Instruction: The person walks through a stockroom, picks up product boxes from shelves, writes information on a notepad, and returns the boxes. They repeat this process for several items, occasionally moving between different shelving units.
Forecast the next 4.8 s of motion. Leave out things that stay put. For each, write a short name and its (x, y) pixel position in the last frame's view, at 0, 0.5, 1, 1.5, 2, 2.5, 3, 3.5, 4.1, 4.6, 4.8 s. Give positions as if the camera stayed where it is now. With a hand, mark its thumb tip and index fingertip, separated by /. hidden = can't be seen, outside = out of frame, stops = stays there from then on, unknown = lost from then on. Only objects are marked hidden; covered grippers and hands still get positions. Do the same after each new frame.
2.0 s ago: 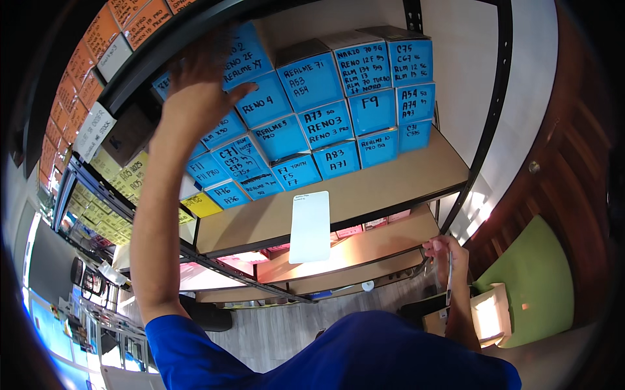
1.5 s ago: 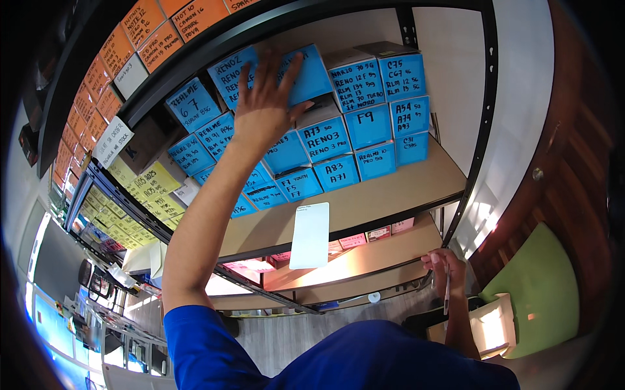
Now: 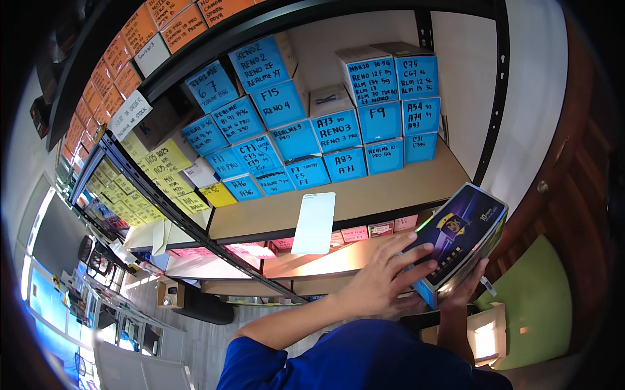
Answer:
dark box with blue 'Realme 7i A53 A54' label: (454, 244) (318, 90) (323, 83) (321, 90) stops
white box with blue 'Narzo 70' label: (371, 79) (371, 79) (371, 79) (371, 79) (371, 79) (371, 79) (371, 79) (374, 66) (257, 143) (217, 219) (222, 213)
white pen: (486, 284) (465, 284) (478, 292) (476, 292) (464, 284) (459, 299) (463, 287) (453, 266) (453, 276) (422, 282) (397, 292)
left hand: (417, 302)/(434, 262) (320, 155)/(321, 93) (321, 108)/(321, 57) (274, 147)/(248, 112) (259, 252)/(246, 240) (378, 204)/(384, 168) (377, 138)/(392, 106) (372, 92)/(378, 49) (247, 212)/(171, 153) (224, 258)/(206, 234) (239, 259)/(208, 230)
right hand: (489, 262)/(464, 233) (456, 259)/(437, 261) (468, 264)/(452, 268) (466, 263)/(451, 271) (445, 257)/(430, 264) (442, 272)/(428, 278) (447, 254)/(435, 252) (431, 234)/(420, 233) (429, 241)/(419, 242) (397, 256)/(390, 261) (372, 267)/(367, 270)

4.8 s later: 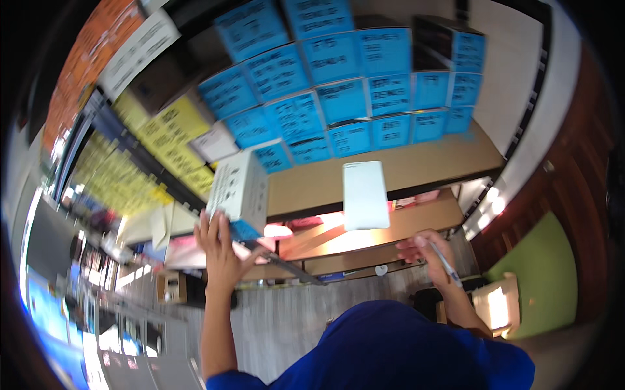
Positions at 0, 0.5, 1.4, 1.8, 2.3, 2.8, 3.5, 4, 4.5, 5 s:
dark box with blue 'C75 C67' label: (455, 49) (455, 49) (465, 40) (393, 151) (285, 188) (348, 169) stops
white box with blue 'A54 A74 A93' label: (465, 90) (465, 90) (465, 90) (465, 90) (465, 90) (453, 77) (490, 73) (487, 161) (445, 191) (241, 180)
white pen: (444, 262) (440, 276) (470, 254) (471, 254) (449, 260) (466, 267) (491, 247) (502, 213) (491, 221) (489, 231)
left hand: (259, 247)/(224, 216) (433, 169)/(453, 118) (442, 69)/outside (358, 234)/(315, 136) (285, 244)/(260, 202) (445, 120)/(461, 92) (474, 93)/(516, 52) (475, 213)/(479, 98) (445, 247)/(436, 120) (239, 234)/(195, 188)
right hand: (418, 239)/(409, 244) (424, 246)/(413, 245) (456, 231)/(443, 233) (450, 231)/(440, 236) (423, 236)/(414, 240) (450, 239)/(437, 241) (478, 218)/(465, 220) (502, 197)/(475, 191) (480, 195)/(466, 196) (478, 205)/(464, 211)

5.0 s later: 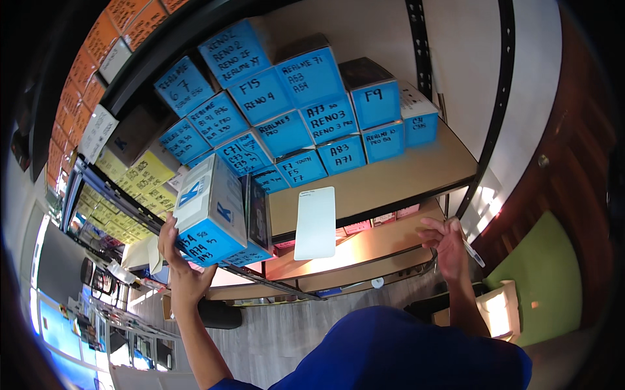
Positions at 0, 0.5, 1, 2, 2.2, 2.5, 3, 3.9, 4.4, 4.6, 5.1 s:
dark box with blue 'F9' label: (373, 97) (373, 97) (373, 97) (354, 59) (354, 59) (362, 80) (383, 131) (386, 145) stops
red MOK box with blue 'Realme 10 Pro' label: (384, 141) (384, 141) (384, 141) (389, 123) (396, 133) (405, 202) (339, 236) (413, 287) (360, 331) (315, 351) (263, 368)
white pen: (470, 250) (457, 253) (471, 252) (372, 47) (373, 48) (384, 71) (440, 159) (448, 300) (418, 316) (369, 334) (281, 354)
left hand: (212, 257)/(167, 223) (312, 266)/(306, 222) (405, 158)/(412, 130) (385, 149)/(398, 111) (387, 173)/(413, 141) (390, 262)/(400, 219) (316, 295)/(242, 282) (398, 306)/(389, 264) (305, 342)/(313, 320) (297, 372)/(308, 366) (271, 378)/(273, 366)
right hand: (457, 221)/(442, 229) (439, 223)/(431, 229) (453, 218)/(442, 213) (352, 34)/(373, 36) (353, 35)/(375, 37) (362, 55)/(384, 57) (409, 135)/(407, 131) (436, 283)/(414, 272) (403, 301)/(372, 294) (350, 324)/(326, 321) (255, 361)/(277, 346)

